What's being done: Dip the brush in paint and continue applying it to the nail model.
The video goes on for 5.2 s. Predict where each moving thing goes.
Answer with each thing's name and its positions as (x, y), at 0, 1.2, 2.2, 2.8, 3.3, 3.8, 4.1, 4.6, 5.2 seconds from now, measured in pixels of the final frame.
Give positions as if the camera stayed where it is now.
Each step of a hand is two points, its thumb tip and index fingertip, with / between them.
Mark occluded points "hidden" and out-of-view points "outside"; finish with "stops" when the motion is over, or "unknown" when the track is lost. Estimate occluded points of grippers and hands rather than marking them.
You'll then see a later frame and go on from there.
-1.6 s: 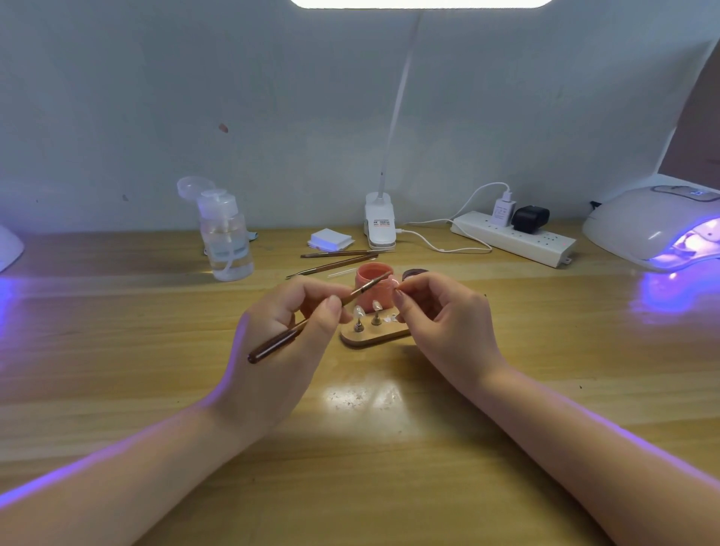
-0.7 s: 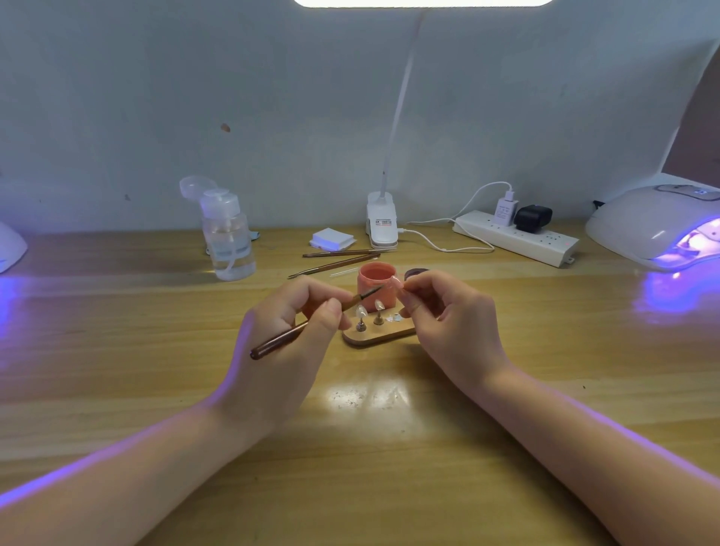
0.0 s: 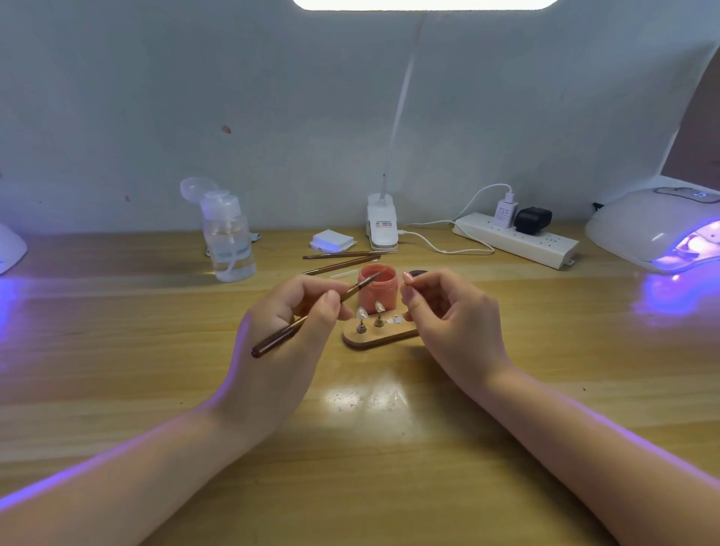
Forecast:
brown nail art brush: (318, 312) (317, 321) (318, 285) (364, 241) (316, 243) (298, 254) (290, 261) (281, 265) (282, 270)
pink nail tip on metal stand: (407, 288) (400, 312) (406, 308) (406, 308) hidden hidden hidden hidden (406, 308)
left hand: (334, 297)/(353, 289) (329, 306)/(348, 301) (327, 270)/(343, 272) (372, 246)/(375, 254) (316, 246)/(326, 252) (300, 259)/(312, 259) (293, 263)/(307, 264) (285, 266)/(298, 266) (285, 264)/(303, 263)
right hand: (405, 292)/(403, 288) (391, 306)/(399, 312) (399, 306)/(405, 311) (397, 307)/(405, 313) (381, 309)/(384, 315) (380, 309)/(382, 313) (380, 309)/(381, 313) (382, 309)/(382, 313) (398, 304)/(402, 309)

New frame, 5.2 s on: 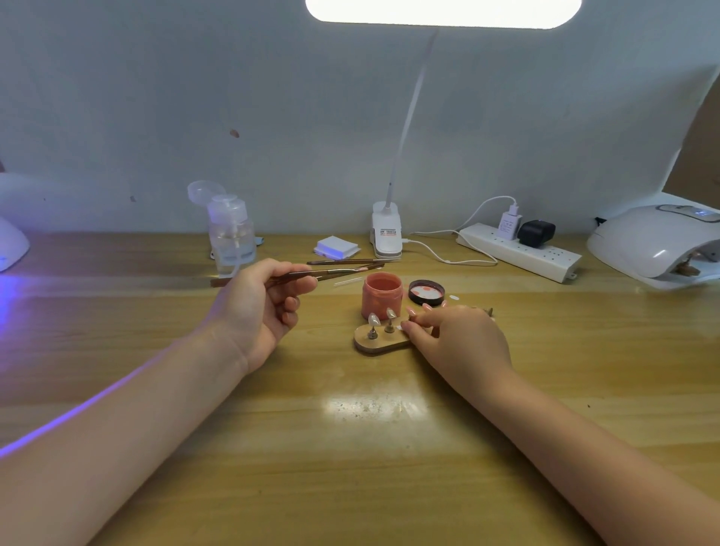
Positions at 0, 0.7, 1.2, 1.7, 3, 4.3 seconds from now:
brown nail art brush: (289, 277) (356, 321) (354, 322) (343, 337) (289, 250) (354, 323)
pink nail tip on metal stand: (411, 317) (416, 294) (414, 294) (415, 294) (410, 299) (409, 301)
left hand: (291, 270)/(310, 270) (377, 313)/(391, 290) (376, 310)/(392, 297) (368, 316)/(382, 321) (301, 245)/(313, 249) (379, 314)/(393, 299)
right hand: (403, 313)/(406, 318) (421, 298)/(418, 290) (419, 298)/(416, 290) (416, 297)/(412, 291) (410, 302)/(408, 301) (409, 302)/(408, 296)

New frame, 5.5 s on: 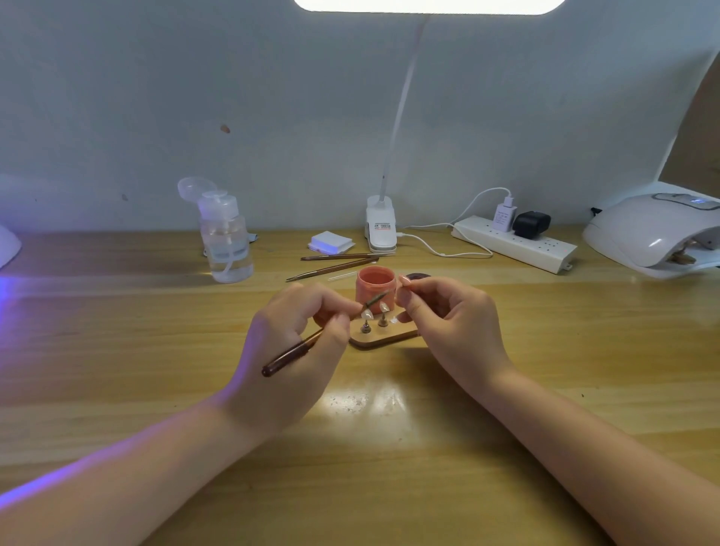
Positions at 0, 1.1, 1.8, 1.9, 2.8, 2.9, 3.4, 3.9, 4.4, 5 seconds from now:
brown nail art brush: (327, 331) (339, 322) (329, 332) (319, 313) (306, 246) (297, 253) (323, 307) (330, 318) (338, 324) (343, 320)
left hand: (349, 312)/(366, 311) (357, 310)/(379, 302) (350, 315)/(368, 313) (343, 293)/(360, 295) (308, 246)/(323, 253) (297, 254)/(314, 257) (341, 291)/(354, 285) (351, 302)/(370, 294) (357, 311)/(376, 301) (364, 311)/(382, 294)

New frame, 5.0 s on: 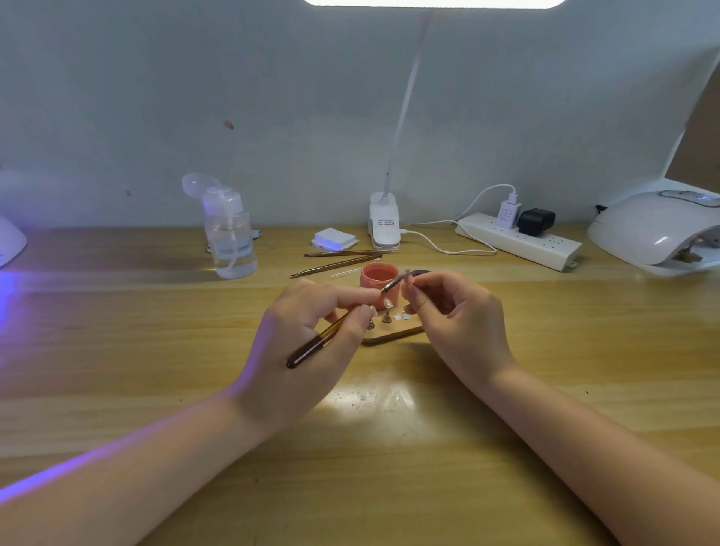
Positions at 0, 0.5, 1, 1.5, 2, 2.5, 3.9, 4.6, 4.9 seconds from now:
brown nail art brush: (349, 315) (338, 314) (345, 315) (335, 316) (307, 316) (310, 316) (323, 297) (372, 241) (325, 233)
pink nail tip on metal stand: (408, 286) (410, 285) (407, 286) (407, 286) (411, 292) (406, 308) hidden hidden hidden
clear nail tip on metal stand: (387, 312) (387, 312) (387, 312) (387, 312) (387, 312) (387, 312) (386, 314) (398, 301) (398, 298)
left hand: (370, 306)/(388, 289) (359, 301)/(382, 288) (365, 303)/(384, 295) (356, 298)/(372, 296) (320, 297)/(340, 297) (324, 298)/(342, 297) (330, 283)/(347, 283) (377, 247)/(381, 254) (322, 234)/(338, 243)
right hand: (405, 292)/(405, 283) (409, 290)/(406, 283) (406, 292)/(406, 286) (405, 291)/(406, 286) (409, 295)/(409, 296) (398, 302)/(408, 311) (383, 309)/(385, 311) (397, 308)/(395, 304) (397, 302)/(396, 301)

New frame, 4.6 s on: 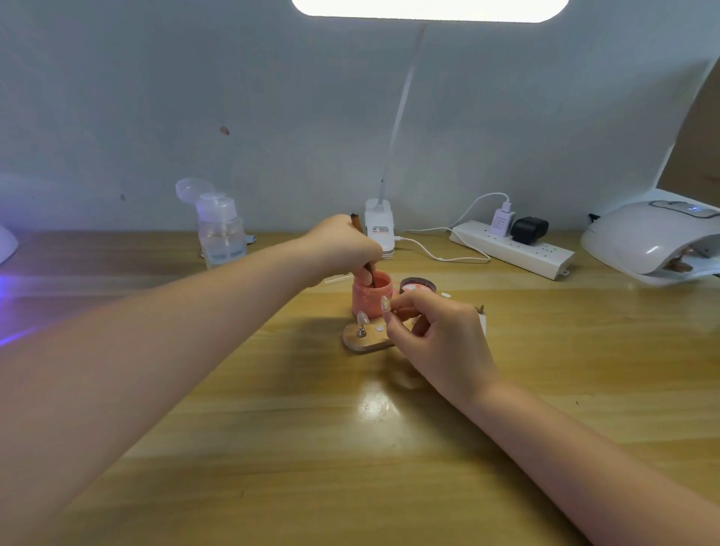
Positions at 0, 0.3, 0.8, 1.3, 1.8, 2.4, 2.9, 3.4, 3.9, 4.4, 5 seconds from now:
brown nail art brush: (364, 249) (318, 240) (288, 257) (330, 322) (327, 342) (329, 338) (343, 232) (337, 244) (323, 303) (328, 325) (326, 326)
clear nail tip on metal stand: (387, 311) (387, 307) (393, 306) stops
left hand: (370, 254)/(374, 262) (316, 241)/(331, 250) (288, 245)/(305, 250) (348, 312)/(366, 302) (345, 322)/(366, 319) (350, 323)/(367, 319) (347, 231)/(352, 242) (341, 243)/(351, 250) (336, 291)/(356, 283) (345, 309)/(363, 303) (348, 309)/(366, 310)
right hand: (389, 316)/(387, 312) (389, 310)/(387, 309) (396, 302)/(391, 293) (399, 301)/(396, 289) (400, 300)/(399, 291) (400, 299)/(397, 291) (402, 296)/(400, 293) (401, 298)/(397, 294) stops

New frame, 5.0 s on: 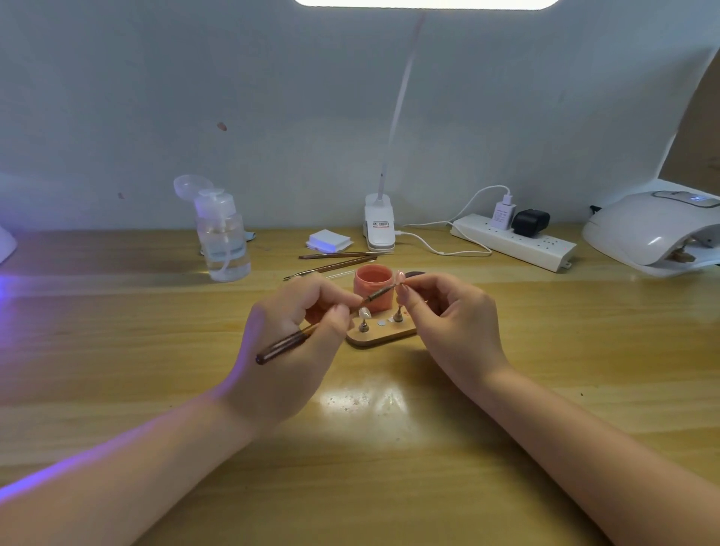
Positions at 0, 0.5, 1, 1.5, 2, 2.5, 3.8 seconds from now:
brown nail art brush: (327, 321) (351, 231) (344, 236) (302, 262) (293, 277) (305, 292) (328, 314)
left hand: (350, 304)/(368, 304) (361, 232)/(361, 241) (354, 242)/(357, 249) (314, 249)/(324, 255) (298, 266)/(311, 270) (316, 280)/(332, 265) (350, 297)/(364, 288)

